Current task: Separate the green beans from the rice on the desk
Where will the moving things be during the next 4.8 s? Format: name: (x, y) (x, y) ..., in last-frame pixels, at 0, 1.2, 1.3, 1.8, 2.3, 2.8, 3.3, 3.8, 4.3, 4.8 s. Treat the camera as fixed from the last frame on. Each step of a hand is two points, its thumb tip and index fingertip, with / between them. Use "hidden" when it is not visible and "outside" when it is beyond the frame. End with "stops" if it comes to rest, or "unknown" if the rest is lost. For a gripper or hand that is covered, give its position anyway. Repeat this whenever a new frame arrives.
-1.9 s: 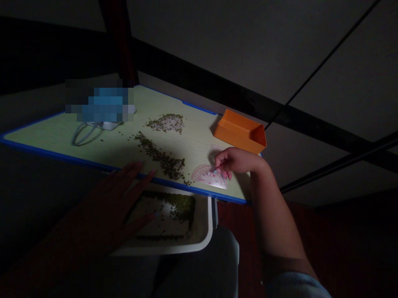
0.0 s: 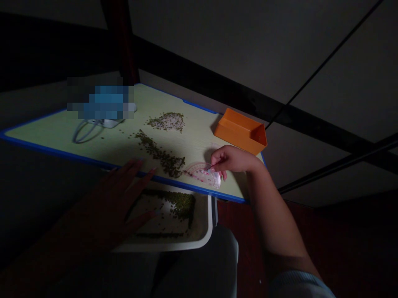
pink transparent protractor: (203, 174) (214, 178) (211, 180) (213, 173) (217, 166) (216, 163) (213, 169) (216, 170) (214, 176) (212, 171)
right hand: (211, 173)/(217, 172) (223, 177)/(225, 173) (221, 178)/(223, 175) (221, 172)/(226, 170) (226, 166)/(229, 165) (225, 162)/(228, 163) (228, 165)/(222, 165) (224, 167)/(227, 166) (221, 173)/(223, 171) (219, 169)/(223, 168)

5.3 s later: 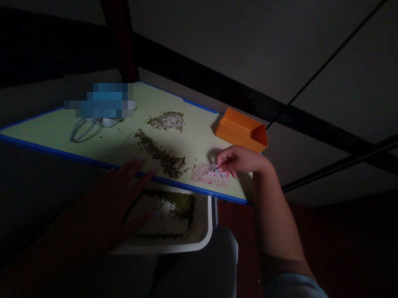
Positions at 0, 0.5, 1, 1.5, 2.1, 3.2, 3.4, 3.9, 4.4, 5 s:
pink transparent protractor: (210, 175) (211, 169) (213, 161) (208, 162) (213, 169) (210, 178) (210, 180) (208, 180) (203, 174) (211, 169)
left hand: (147, 212)/(152, 174) (150, 212)/(153, 174) (148, 211)/(153, 176) (149, 210)/(153, 175) (147, 212)/(151, 175) (149, 212)/(153, 175) (148, 212)/(152, 175) (147, 210)/(152, 174) (143, 210)/(150, 176) (134, 205)/(148, 174)
right hand: (218, 173)/(221, 172) (219, 169)/(227, 167) (222, 160)/(226, 160) (214, 158)/(216, 160) (222, 165)/(220, 166) (220, 174)/(220, 174) (219, 177)/(221, 175) (217, 179)/(220, 176) (210, 175)/(215, 174) (213, 170)/(218, 167)

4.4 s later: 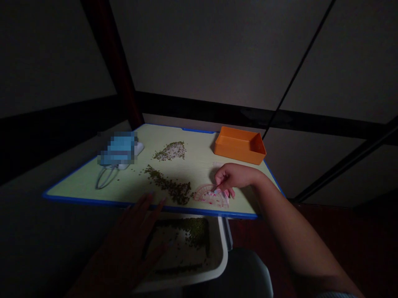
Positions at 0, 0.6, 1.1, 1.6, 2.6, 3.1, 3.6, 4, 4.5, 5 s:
pink transparent protractor: (210, 195) (217, 189) (212, 193) (212, 193) (217, 181) (214, 182) (218, 190) (213, 194) (214, 186) (213, 180)
left hand: (161, 242)/(163, 207) (152, 238)/(161, 205) unknown
right hand: (216, 195)/(221, 193) (218, 189)/(223, 185) (214, 189)/(219, 187) (214, 191)/(219, 186) (219, 179)/(224, 179) (218, 181)/(222, 180) (222, 188)/(224, 186) (219, 194)/(222, 190) (220, 186)/(225, 183) (220, 179)/(222, 179)

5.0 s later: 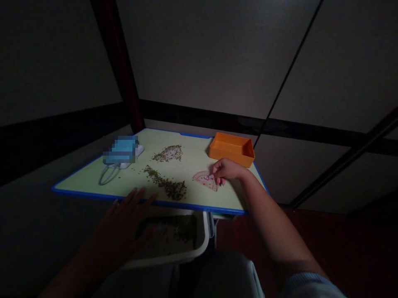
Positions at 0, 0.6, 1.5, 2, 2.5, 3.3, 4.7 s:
pink transparent protractor: (205, 180) (194, 177) (202, 184) (213, 188) (213, 183) (208, 187) (208, 187)
right hand: (211, 179)/(213, 179) (198, 172)/(198, 173) (210, 179)/(208, 182) (218, 182)/(218, 182) (223, 178)/(218, 179) (215, 185)/(216, 184) (215, 185)/(216, 185)

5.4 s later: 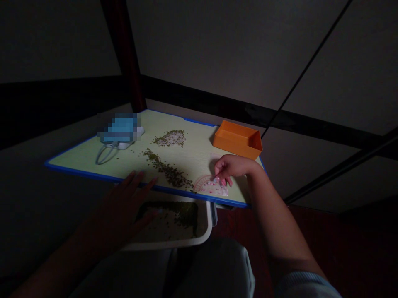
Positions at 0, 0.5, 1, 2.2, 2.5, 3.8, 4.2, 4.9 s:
pink transparent protractor: (210, 185) (212, 184) (210, 183) (209, 183) (208, 185) (208, 186) (205, 185) (209, 174)
right hand: (217, 183)/(219, 182) (218, 182)/(221, 180) (216, 180)/(218, 179) (215, 181)/(218, 180) (214, 183)/(217, 181) (214, 183)/(216, 182) (212, 183)/(215, 181) (216, 174)/(218, 173)

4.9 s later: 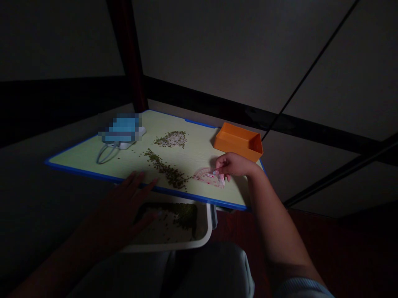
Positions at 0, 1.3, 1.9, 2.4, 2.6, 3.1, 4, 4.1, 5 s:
pink transparent protractor: (210, 176) (216, 175) (219, 177) (217, 179) (217, 183) (216, 180) (215, 180) (215, 180) (212, 183)
right hand: (217, 176)/(219, 175) (226, 171)/(223, 171) (227, 173)/(225, 173) (224, 175)/(223, 175) (221, 179)/(224, 178) (221, 177)/(223, 177) (219, 178)/(225, 176) (219, 178)/(224, 176) (217, 180)/(221, 179)

